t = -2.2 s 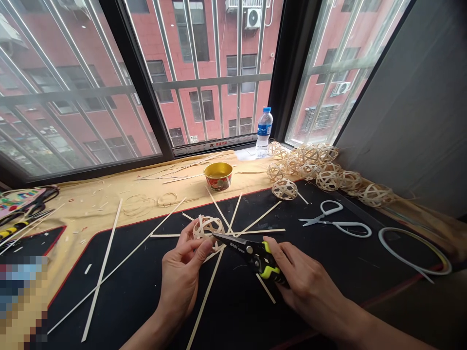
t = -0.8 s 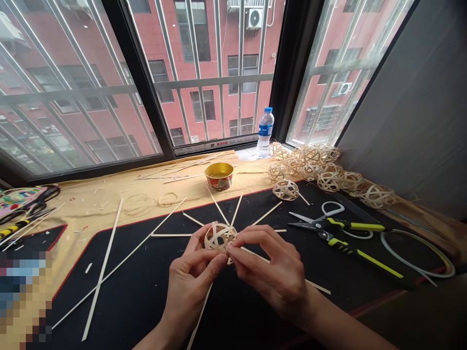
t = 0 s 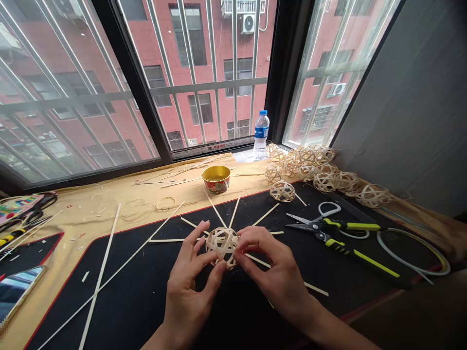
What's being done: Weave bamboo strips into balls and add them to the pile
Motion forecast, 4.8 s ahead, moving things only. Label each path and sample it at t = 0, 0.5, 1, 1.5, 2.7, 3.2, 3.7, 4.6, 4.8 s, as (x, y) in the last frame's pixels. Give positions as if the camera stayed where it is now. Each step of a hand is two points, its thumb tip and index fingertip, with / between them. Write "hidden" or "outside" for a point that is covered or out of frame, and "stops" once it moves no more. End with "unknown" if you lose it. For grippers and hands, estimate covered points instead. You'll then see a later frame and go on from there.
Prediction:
woven bamboo ball: (222, 246) (221, 246) (224, 252) (222, 249) (215, 247) (214, 244) (210, 242) (207, 243) (206, 243)
black and green shears: (333, 233) (333, 233) (333, 233) (333, 233) (333, 233) (336, 230) (279, 255) (270, 265) (267, 266)
left hand: (222, 263)/(228, 256) (221, 262)/(233, 262) (221, 264)/(235, 261) (226, 257)/(230, 266) (220, 254)/(225, 258) (218, 252)/(219, 246) (214, 251)/(219, 246) (213, 250)/(216, 252) (212, 250)/(214, 252)
right hand: (237, 251)/(237, 253) (243, 250)/(229, 247) (241, 253)/(234, 258) (240, 253)/(234, 251) (318, 243)/(314, 217) (343, 238)/(334, 211) (291, 263)/(274, 230) (288, 272)/(267, 237) (287, 272)/(264, 238)

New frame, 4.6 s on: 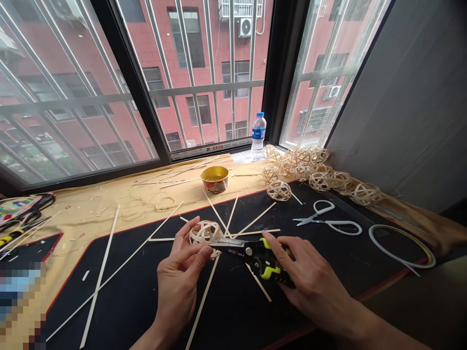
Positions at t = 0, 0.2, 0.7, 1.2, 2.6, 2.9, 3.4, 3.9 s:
woven bamboo ball: (207, 239) (205, 239) (204, 239) (207, 239) (213, 241) (214, 240) (216, 241) (222, 236)
black and green shears: (266, 258) (263, 259) (263, 258) (309, 224) (323, 222) stops
left hand: (212, 246)/(215, 248) (211, 246)/(213, 248) (210, 247)/(213, 246) (211, 246)/(214, 245) (223, 256)/(227, 260) (223, 256)/(226, 260) (208, 233)/(214, 229) (204, 235)/(202, 235)
right hand: (284, 267)/(263, 233) (283, 267)/(260, 234) (279, 266)/(259, 236) (308, 239)/(306, 211) (227, 250)/(224, 253) (230, 249)/(227, 254) (235, 250)/(232, 243) (234, 241)/(235, 242)

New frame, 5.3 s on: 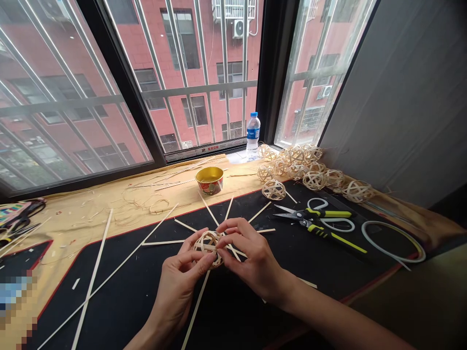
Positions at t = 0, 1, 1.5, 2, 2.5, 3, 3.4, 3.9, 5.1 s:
woven bamboo ball: (209, 249) (206, 241) (203, 236) (204, 237) (203, 240) (208, 244) (207, 242) (212, 246) (204, 246)
left hand: (217, 253)/(218, 257) (206, 241)/(210, 248) (203, 236)/(210, 235) (198, 235)/(206, 236) (200, 238)/(206, 245) (208, 241)/(213, 253) (206, 242)/(211, 254) (209, 244)/(214, 259) (214, 250)/(217, 249)

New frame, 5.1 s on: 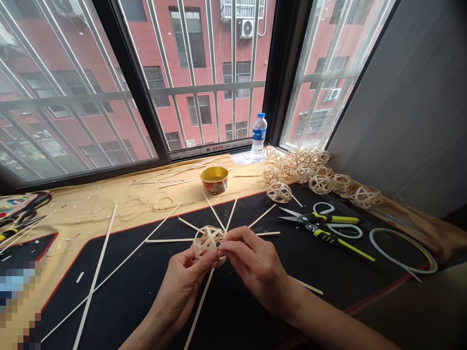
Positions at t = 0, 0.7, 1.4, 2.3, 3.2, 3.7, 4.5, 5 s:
woven bamboo ball: (210, 246) (208, 244) (215, 247) (226, 241) (219, 238) (221, 236) (222, 239) (222, 244)
left hand: (220, 250)/(223, 250) (216, 247)/(220, 240) (214, 244)/(226, 244) (215, 246)/(216, 242) (212, 242)/(222, 240) (213, 244)/(216, 232) (218, 255)/(213, 251) (222, 261)/(224, 265)
right hand: (229, 249)/(218, 251) (233, 303)/(249, 328) (231, 252)/(232, 251) (222, 266)/(228, 226) (228, 252)/(226, 219) (226, 258)/(232, 215) (233, 242)/(229, 221) (236, 245)/(231, 221)

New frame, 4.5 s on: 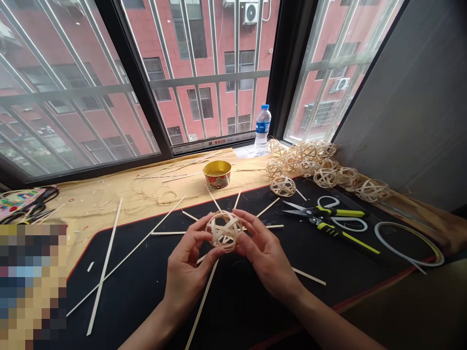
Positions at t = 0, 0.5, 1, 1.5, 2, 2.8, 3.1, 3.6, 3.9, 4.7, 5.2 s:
woven bamboo ball: (225, 231) (226, 236) (229, 234) (233, 239) (232, 241) (232, 239) (230, 237) (232, 238) (237, 244) (242, 249) (241, 252)
left hand: (222, 247)/(217, 243) (226, 252)/(228, 256) (222, 257)/(234, 250) (218, 247)/(221, 236) (221, 245)/(221, 246) (223, 247)/(225, 251) (221, 248)/(222, 257) (220, 257)/(221, 264) (228, 263)/(227, 273) (227, 271)/(241, 277) (226, 261)/(235, 247)
right hand: (237, 234)/(233, 214) (240, 237)/(235, 214) (240, 231)/(231, 212) (235, 252)/(230, 215) (235, 252)/(236, 250) (232, 255)/(233, 242) (235, 251)/(231, 212) (243, 255)/(235, 213) (254, 265)/(236, 216) (261, 240)/(236, 222) (251, 235)/(235, 225)

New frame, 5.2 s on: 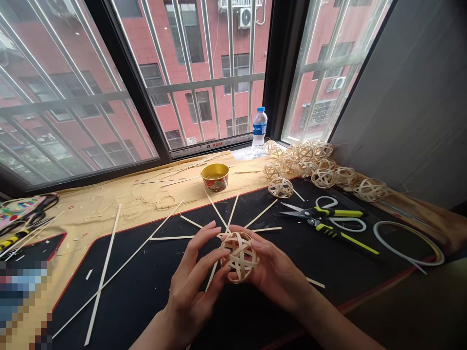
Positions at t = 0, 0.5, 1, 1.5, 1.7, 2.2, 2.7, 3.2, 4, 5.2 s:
woven bamboo ball: (238, 257) (237, 261) (238, 260) (240, 255) (241, 255) (240, 256) (234, 256) (235, 256) (269, 220) (218, 246)
black and green shears: (324, 221) (324, 221) (324, 221) (324, 221) (324, 221) (324, 221) (324, 221) (324, 221) (324, 221) (368, 212)
left hand: (223, 266)/(231, 252) (223, 265)/(235, 257) (224, 266)/(236, 259) (233, 273)/(230, 246) (228, 272)/(227, 245) (219, 267)/(228, 250) (229, 264)/(228, 274) (236, 277)/(238, 284) (221, 253)/(214, 226) (228, 256)/(214, 223)
right hand: (247, 240)/(231, 229) (242, 245)/(227, 236) (244, 247)/(230, 234) (256, 244)/(236, 226) (258, 243)/(237, 225) (253, 263)/(238, 229) (237, 278)/(233, 230) (244, 262)/(236, 239) (269, 218)/(262, 204) (358, 220)/(359, 197)

